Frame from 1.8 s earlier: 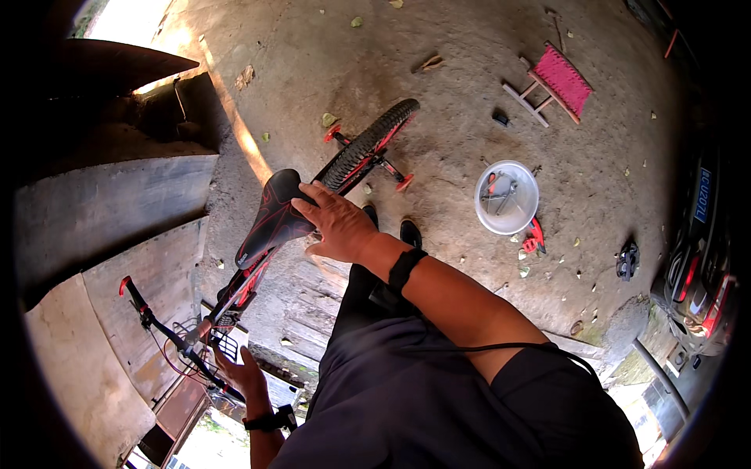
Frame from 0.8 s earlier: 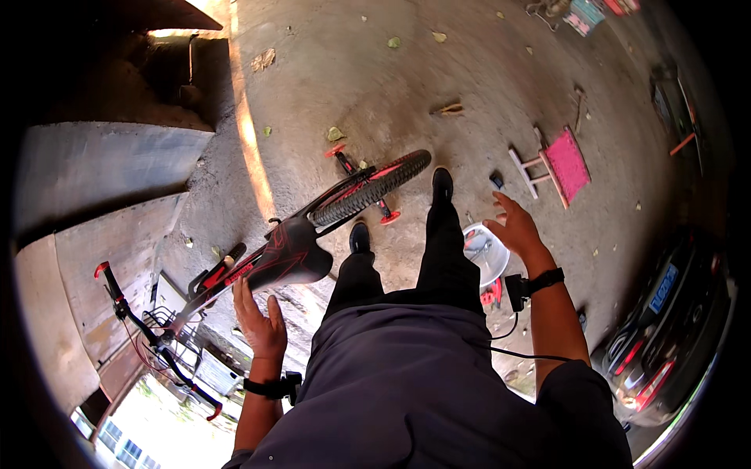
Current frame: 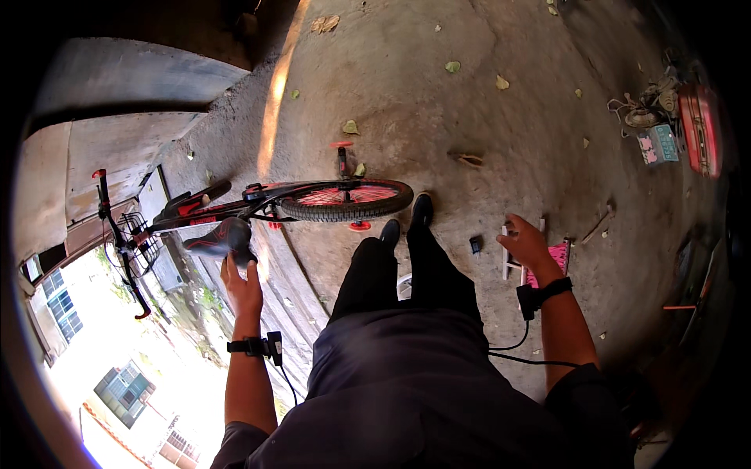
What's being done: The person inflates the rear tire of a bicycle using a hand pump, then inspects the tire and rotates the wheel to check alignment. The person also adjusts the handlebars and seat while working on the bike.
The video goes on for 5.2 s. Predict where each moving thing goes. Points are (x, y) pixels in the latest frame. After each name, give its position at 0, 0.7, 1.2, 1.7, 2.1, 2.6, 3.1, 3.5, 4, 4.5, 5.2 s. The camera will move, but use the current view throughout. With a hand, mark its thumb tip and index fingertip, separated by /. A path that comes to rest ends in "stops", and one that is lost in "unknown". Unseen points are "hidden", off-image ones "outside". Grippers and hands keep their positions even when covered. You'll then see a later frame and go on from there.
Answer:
black and red child's bicycle: (252, 202) (252, 202) (252, 202) (252, 202) (252, 202) (252, 202) (338, 185) (343, 176) (339, 165) (340, 164) (339, 179)
wooden folding stool with pink woven seat: (540, 260) (540, 260) (540, 260) (540, 260) (540, 260) (540, 260) (526, 238) (518, 236) (516, 237) (511, 239) (507, 221)
left hand: (251, 264)/(229, 252) (263, 267)/(235, 258) (314, 304)/(285, 305) (380, 319)/(358, 321) (448, 322)/(440, 320) (516, 282)/(507, 281) (531, 258)/(525, 258) (526, 250)/(522, 250) (529, 238)/(525, 237) (517, 237)/(514, 235) (521, 247)/(519, 248)
right hand: (500, 240)/(508, 219) (500, 219)/(506, 196) (511, 186)/(507, 158) (490, 194)/(481, 164) (445, 206)/(426, 182) (406, 196)/(386, 177) (394, 196)/(374, 178) (385, 197)/(370, 173) (381, 190)/(367, 164) (382, 190)/(372, 160) (391, 190)/(373, 172)

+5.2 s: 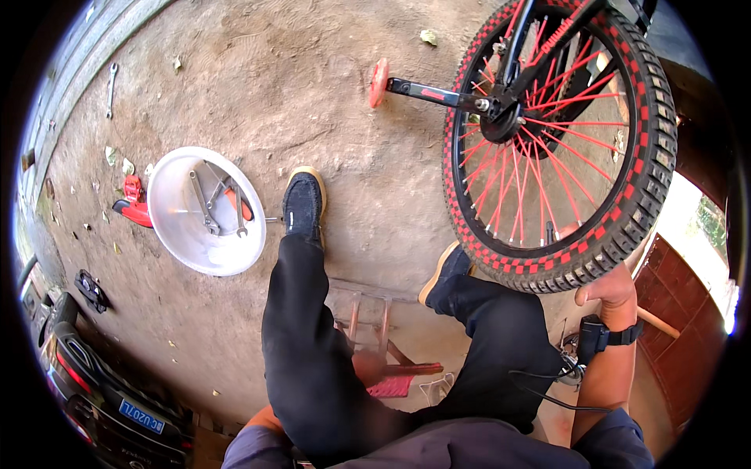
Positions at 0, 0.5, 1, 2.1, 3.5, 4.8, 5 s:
black and red child's bicycle: (534, 111) (557, 123) (553, 111) (559, 86) (478, 49) (474, 40) (473, 42)
wooden folding stool with pink woven seat: (373, 346) (375, 326) (396, 319) stops
left hand: (340, 368)/(332, 358) (315, 332)/(307, 324) (250, 276)/(247, 268) (584, 276)/(590, 185) (593, 258)/(566, 174) (603, 243)/(573, 155) (598, 246)/(571, 160)
right hand: (576, 308)/(571, 229) (564, 309)/(552, 212) (542, 265)/(549, 200) (507, 151)/(517, 140) (491, 98)/(491, 93) (476, 104)/(485, 93) (478, 103)/(484, 96)

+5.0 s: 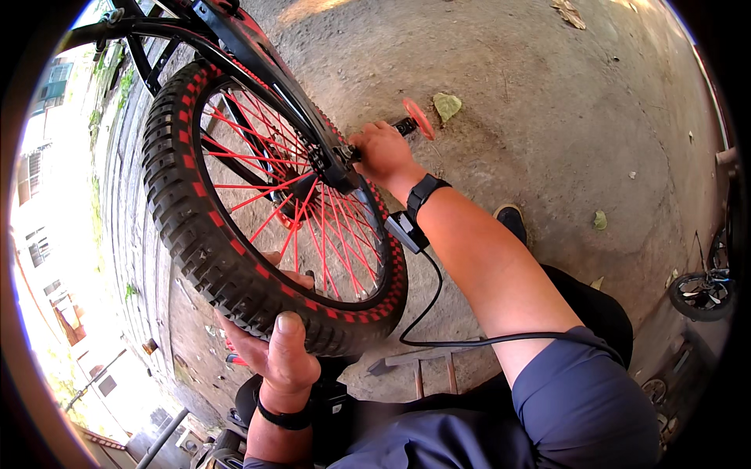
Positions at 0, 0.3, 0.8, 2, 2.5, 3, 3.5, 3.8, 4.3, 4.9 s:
black and red child's bicycle: (272, 158) (272, 159) (274, 163) (265, 173) (257, 193) (265, 217) (267, 264) stops
left hand: (287, 317)/(243, 257) (285, 316)/(242, 256) (289, 320)/(243, 257) (306, 314)/(255, 255) (361, 312)/(290, 261) (410, 351)/(333, 292) (417, 367)/(347, 312) (407, 376)/(354, 321) (410, 375)/(367, 323) (407, 375)/(371, 325)
right hand: (357, 162)/(357, 150) (360, 162)/(362, 154) (360, 169)/(359, 154) (411, 163)/(410, 134) (425, 71)/(420, 55) (334, 338)/(345, 260) (319, 355)/(324, 277) (316, 357)/(324, 277) (317, 360)/(324, 286) (333, 368)/(334, 307)

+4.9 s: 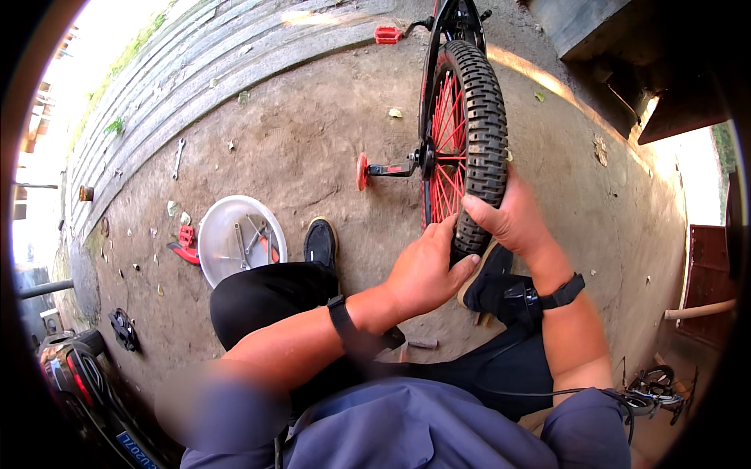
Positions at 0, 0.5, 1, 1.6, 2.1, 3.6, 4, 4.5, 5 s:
black and red child's bicycle: (461, 121) (461, 121) (463, 121) (460, 123) (458, 124) (453, 125) (448, 126) (441, 127) (442, 127)
right hand: (467, 200)/(474, 172) (477, 185)/(477, 167) (489, 173)/(476, 164) (490, 172)/(480, 160) (491, 170)/(481, 159) (497, 167)/(480, 155) (502, 170)/(482, 159) stops

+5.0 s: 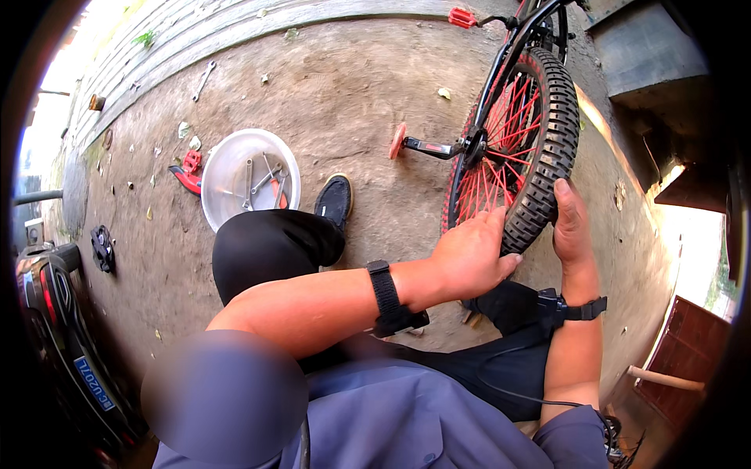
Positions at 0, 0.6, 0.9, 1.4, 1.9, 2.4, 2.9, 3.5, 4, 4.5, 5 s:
black and red child's bicycle: (513, 123) (532, 139) (532, 139) (532, 145) (537, 149) (531, 149) (531, 151) (530, 151) (532, 151) (539, 153) (532, 148)

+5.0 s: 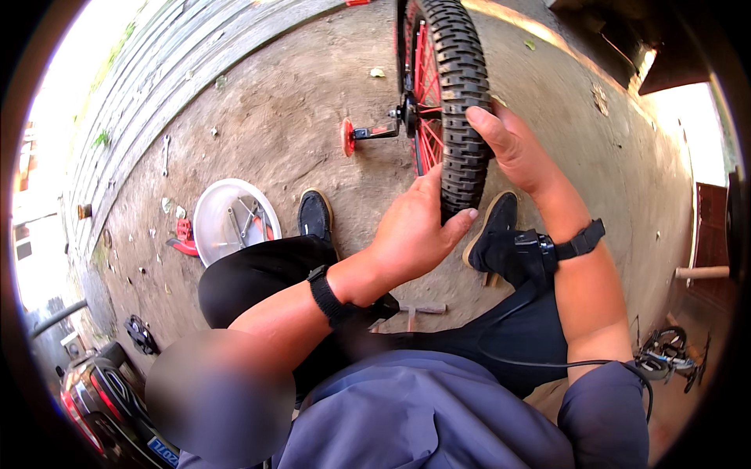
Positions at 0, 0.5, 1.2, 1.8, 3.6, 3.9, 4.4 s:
black and red child's bicycle: (446, 90) (436, 81) (429, 80) (429, 78) (443, 86) stops

